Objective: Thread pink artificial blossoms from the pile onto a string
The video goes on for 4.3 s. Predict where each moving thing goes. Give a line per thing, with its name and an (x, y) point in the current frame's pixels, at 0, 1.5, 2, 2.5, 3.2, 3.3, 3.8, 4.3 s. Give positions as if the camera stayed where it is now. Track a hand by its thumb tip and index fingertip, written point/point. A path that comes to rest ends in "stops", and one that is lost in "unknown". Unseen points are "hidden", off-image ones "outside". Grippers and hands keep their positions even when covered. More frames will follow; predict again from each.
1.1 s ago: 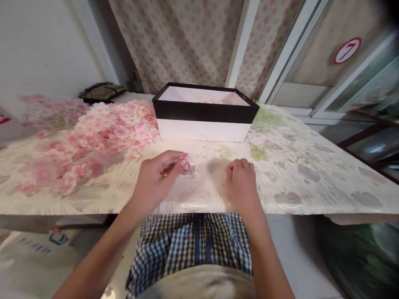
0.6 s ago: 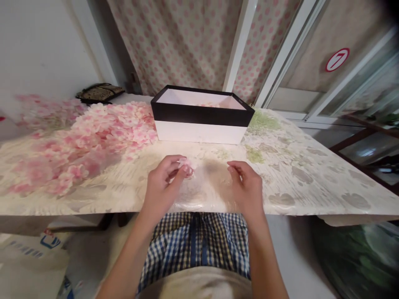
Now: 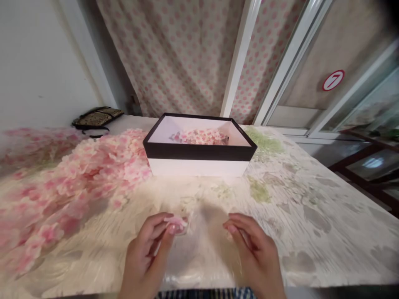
pink artificial blossom: (177, 224) hidden hidden hidden (242, 227) (241, 227) (239, 224) (236, 224)
pink artificial blossom: hidden hidden hidden hidden hidden hidden (94, 259) (141, 248)

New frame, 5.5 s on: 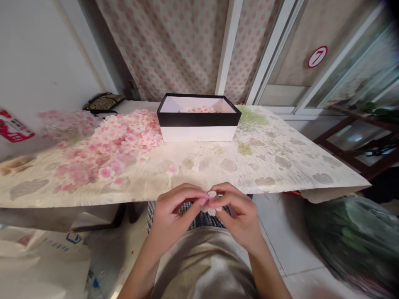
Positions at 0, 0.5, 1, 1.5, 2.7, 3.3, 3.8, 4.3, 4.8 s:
thin stem with pale pink blossoms: (197, 165) (197, 165) (197, 165) (194, 166) (217, 243) (218, 233) (224, 254) (227, 256) (231, 241)
pink artificial blossom: (211, 202) (213, 202) (230, 194) (228, 195) (234, 223) (241, 235) (235, 239) (238, 239) (236, 223)
left hand: (204, 200)/(209, 199) (208, 204)/(217, 200) (187, 170)/(193, 167) (188, 167)/(195, 167) (213, 218)/(223, 220) (213, 223)/(218, 237) (223, 231)/(224, 238) (227, 233)/(225, 244) (222, 217)/(227, 228)
right hand: (213, 205)/(210, 211) (212, 202)/(212, 193) (229, 196)/(229, 194) (228, 196)/(227, 195) (233, 224)/(234, 221) (238, 233)/(235, 231) (233, 236)/(233, 242) (230, 238)/(236, 246) (230, 218)/(235, 220)

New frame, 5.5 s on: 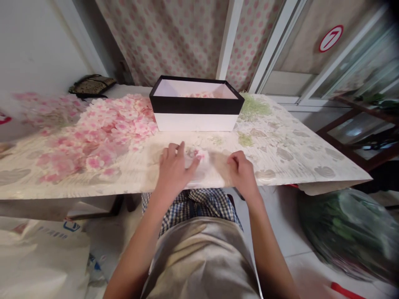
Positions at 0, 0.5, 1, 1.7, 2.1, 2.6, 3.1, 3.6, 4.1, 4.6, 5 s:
pink artificial blossom: (168, 158) (168, 158) (205, 179) (212, 182) (216, 187) (219, 183) (217, 187) (216, 187) (224, 187) (222, 188) (221, 188)
pink artificial blossom: hidden hidden hidden hidden hidden (131, 150) (186, 168) (210, 193) (224, 187) (222, 188) (221, 188)
left hand: (194, 157)/(184, 146) (170, 160)/(171, 149) (200, 180)/(209, 188) (209, 186)/(203, 182) (206, 191)/(212, 189) (134, 151)/(135, 153) (187, 166)/(185, 165) (209, 191)/(215, 191) (207, 185)/(211, 184) (197, 160)/(196, 161) (197, 158)/(197, 165)
right hand: (229, 161)/(228, 162) (232, 158)/(233, 158) (211, 189)/(214, 189) (213, 190)/(215, 194) (215, 186)/(214, 182) (221, 182)/(220, 180) (216, 186)/(212, 189) (215, 194)/(216, 197) (225, 187)/(221, 187) (222, 185)/(219, 187) (220, 187)/(218, 188)

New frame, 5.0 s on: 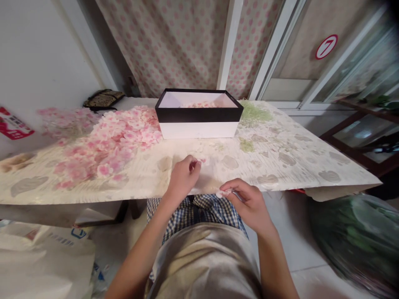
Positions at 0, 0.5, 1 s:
thin stem with pale pink blossoms: (202, 161) (232, 195) (233, 199)
pink artificial blossom: (223, 193) (227, 230) (228, 233)
pink artificial blossom: (223, 193) (227, 230) (228, 233)
left hand: (200, 164)/(200, 171) (220, 208)/(215, 222) (220, 212)/(219, 223)
right hand: (223, 192)/(220, 193) (229, 216)/(222, 227) (230, 219)/(224, 230)

